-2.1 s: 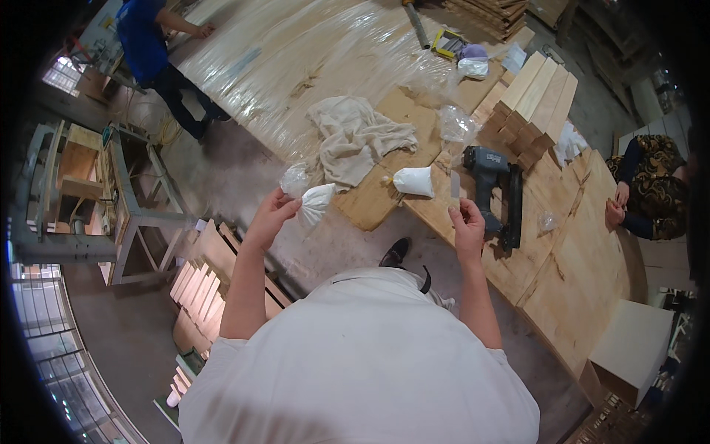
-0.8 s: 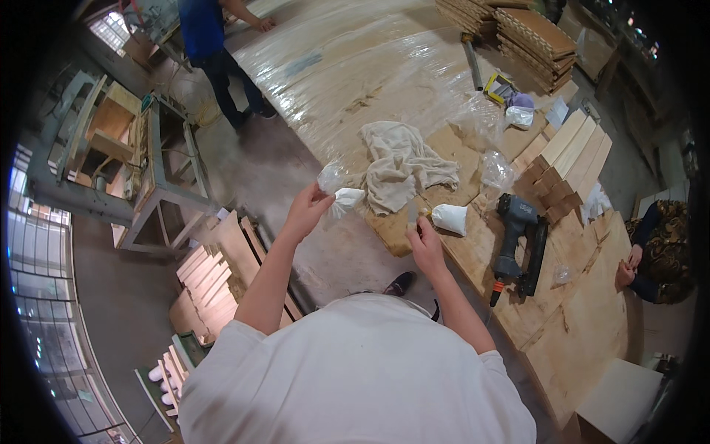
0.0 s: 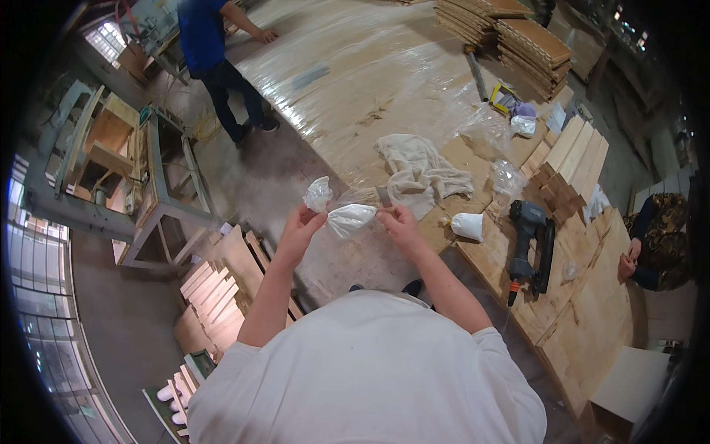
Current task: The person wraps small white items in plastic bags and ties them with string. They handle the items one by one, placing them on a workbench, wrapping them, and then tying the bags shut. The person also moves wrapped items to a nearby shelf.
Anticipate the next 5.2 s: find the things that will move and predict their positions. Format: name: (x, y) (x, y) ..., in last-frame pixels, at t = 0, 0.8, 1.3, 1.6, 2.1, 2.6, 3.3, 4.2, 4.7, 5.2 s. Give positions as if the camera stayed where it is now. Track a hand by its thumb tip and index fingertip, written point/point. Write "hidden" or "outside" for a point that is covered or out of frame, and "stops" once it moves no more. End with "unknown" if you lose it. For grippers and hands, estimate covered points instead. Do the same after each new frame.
white tied plastic pouch: (347, 218) (288, 329) (261, 409) (249, 414) (251, 413) (251, 415) stops
small metal blade: (385, 199) (277, 310) (235, 402) (225, 409) (232, 412) (227, 415) (236, 413) (237, 409) (226, 394) (215, 388)
left hand: (326, 215)/(327, 203) (284, 333)/(287, 328) (271, 416)/(269, 411) (262, 420)/(262, 416) (261, 421)/(260, 418) (260, 425)/(263, 419) (260, 428)/(263, 422) (263, 423)/(265, 419) (263, 425)/(261, 421) (266, 428)/(264, 426)
right hand: (377, 215)/(376, 213) (279, 317)/(279, 314) (240, 407)/(241, 403) (229, 414)/(231, 409) (230, 413)/(230, 407) (223, 415)/(221, 417) (232, 409)/(230, 418) (231, 400)/(231, 413) (223, 389)/(220, 397) (210, 388)/(207, 390)

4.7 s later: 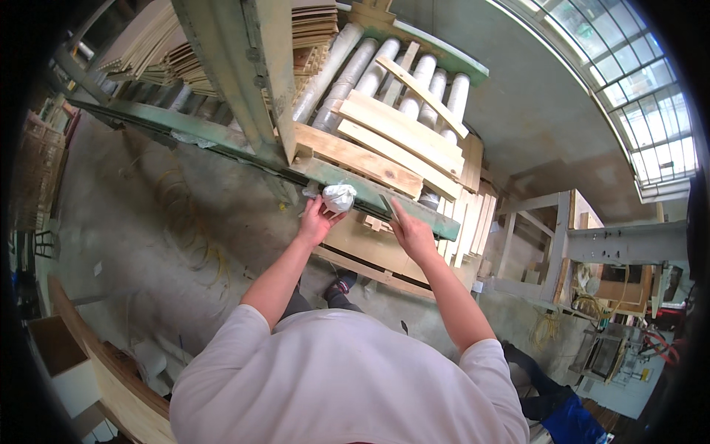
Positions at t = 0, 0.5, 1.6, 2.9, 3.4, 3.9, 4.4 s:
white tied plastic pouch: (338, 198) (334, 199) (332, 205) outside outside outside outside
small metal blade: (388, 206) (406, 206) (412, 210) hidden hidden hidden hidden
left hand: (319, 193)/(326, 190) (312, 198)/(318, 190) (312, 210)/(320, 197) outside outside outside outside
right hand: (394, 223)/(394, 206) (412, 210)/(415, 203) (433, 274)/(435, 270) outside outside outside outside

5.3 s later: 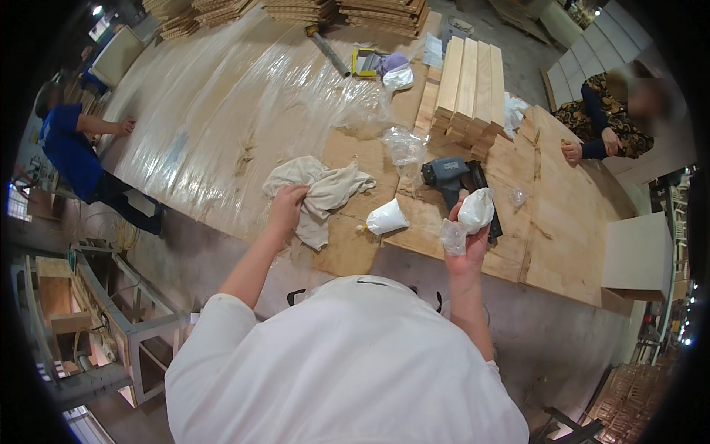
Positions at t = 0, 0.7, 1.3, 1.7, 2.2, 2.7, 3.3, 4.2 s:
white tied plastic pouch: (475, 212) (468, 220) (479, 229) (457, 200) (431, 191) (435, 166) (405, 182) (447, 262)
clear plastic bag: (405, 147) (405, 147) (405, 147) (414, 154) (405, 167) (401, 166) (391, 180) (438, 259)
left hand: (309, 195)/(307, 191) (294, 206)/(298, 195) (385, 146)/(381, 135) (408, 153)/(399, 150) (403, 174)/(393, 176) (388, 159)/(389, 151) (384, 178)/(419, 159) (423, 256)/(451, 226)
right hand: (489, 215)/(475, 197) (484, 222)/(468, 205) (497, 231)/(479, 212) (475, 199)/(461, 189) (449, 187)/(441, 181) (430, 160)/(428, 153) (412, 180)/(405, 148) (474, 278)/(467, 240)

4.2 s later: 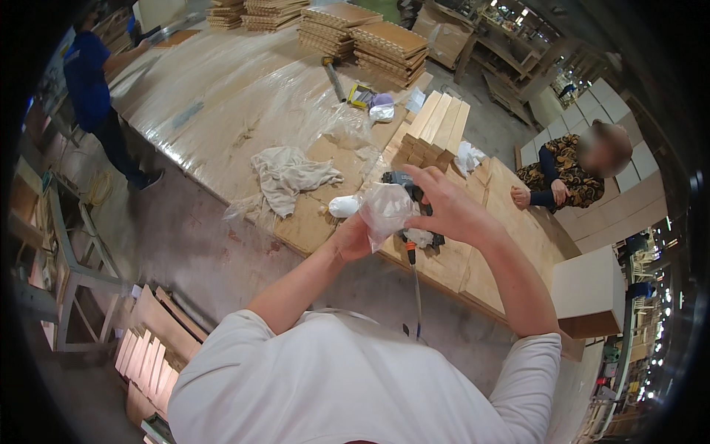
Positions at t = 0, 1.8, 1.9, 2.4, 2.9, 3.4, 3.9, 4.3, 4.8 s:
white tied plastic pouch: (390, 208) (390, 240) (390, 241) (393, 246) (393, 249) (396, 253) (397, 254) (401, 246) (400, 254)
clear plastic bag: (384, 213) (376, 248) (376, 249) (381, 259) (379, 274) (384, 280) (383, 277) (381, 267) (382, 265)
left hand: (373, 198)/(398, 193) (364, 228)/(388, 220) (365, 229)/(389, 221) (385, 265)/(392, 232) (387, 266)/(404, 231) (398, 262)/(410, 241) (393, 263)/(406, 240) (387, 258)/(400, 231) (378, 250)/(392, 242)
right hand: (412, 216)/(407, 183) (409, 237)/(399, 225) (409, 238)/(400, 226) (407, 236)/(405, 225) (400, 238)/(396, 229) (396, 237)/(399, 227) (396, 238)/(398, 229) (412, 234)/(395, 216) (415, 250)/(403, 237)

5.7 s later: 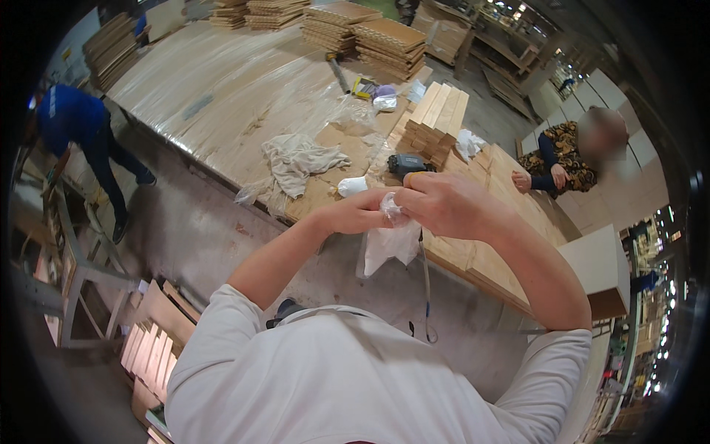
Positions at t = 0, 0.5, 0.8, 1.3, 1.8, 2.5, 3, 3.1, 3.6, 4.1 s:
white tied plastic pouch: (396, 216) (352, 200) (337, 188) (311, 196) (300, 208) (294, 206) (289, 202) (290, 202) (300, 204) (302, 200)
clear plastic bag: (389, 241) (340, 220) (331, 207) (308, 214) (292, 229) (280, 231) (270, 224) (271, 223) (278, 230) (278, 233)
left hand: (400, 221)/(414, 208) (349, 187)/(368, 188) (331, 180)/(349, 183) (313, 191)/(339, 189) (302, 207)/(326, 215) (299, 211)/(315, 227) (283, 197)/(308, 224) (287, 197)/(308, 222) (304, 205)/(313, 227) (303, 208)/(308, 232)
right hand: (411, 211)/(408, 204) (367, 201)/(358, 184) (342, 180)/(344, 167) (319, 192)/(322, 182) (306, 206)/(300, 195) (307, 208)/(304, 198) (309, 207)/(305, 198) (310, 205)/(311, 198) (317, 205)/(308, 191) (326, 199)/(316, 188)

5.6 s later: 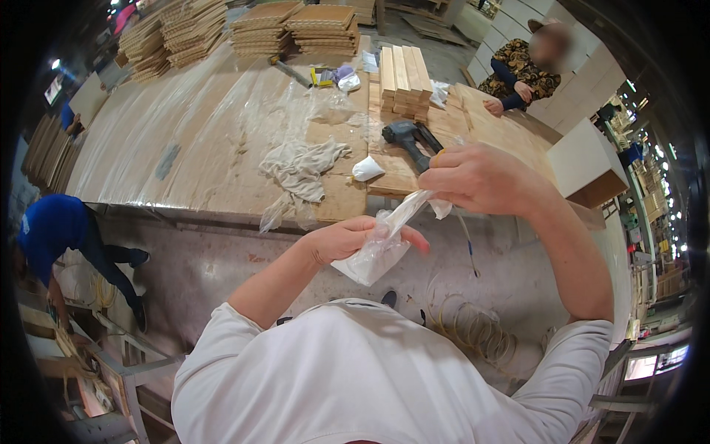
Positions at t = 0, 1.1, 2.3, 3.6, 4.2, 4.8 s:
white tied plastic pouch: (417, 203) (618, 305) (517, 424) hidden hidden hidden
clear plastic bag: (373, 254) (471, 272) (498, 307) (497, 293) (403, 239) (331, 207)
left hand: (390, 229)/(419, 243) (481, 254)/(491, 253) (511, 288)/(507, 297) (498, 286)/(500, 278) (392, 222)/(400, 211) (315, 191)/(337, 185)
right hand: (440, 200)/(433, 190) (607, 321)/(609, 312) (515, 424)/(514, 423) (512, 294)/(516, 295) (439, 226)/(443, 227) (391, 166)/(391, 167)

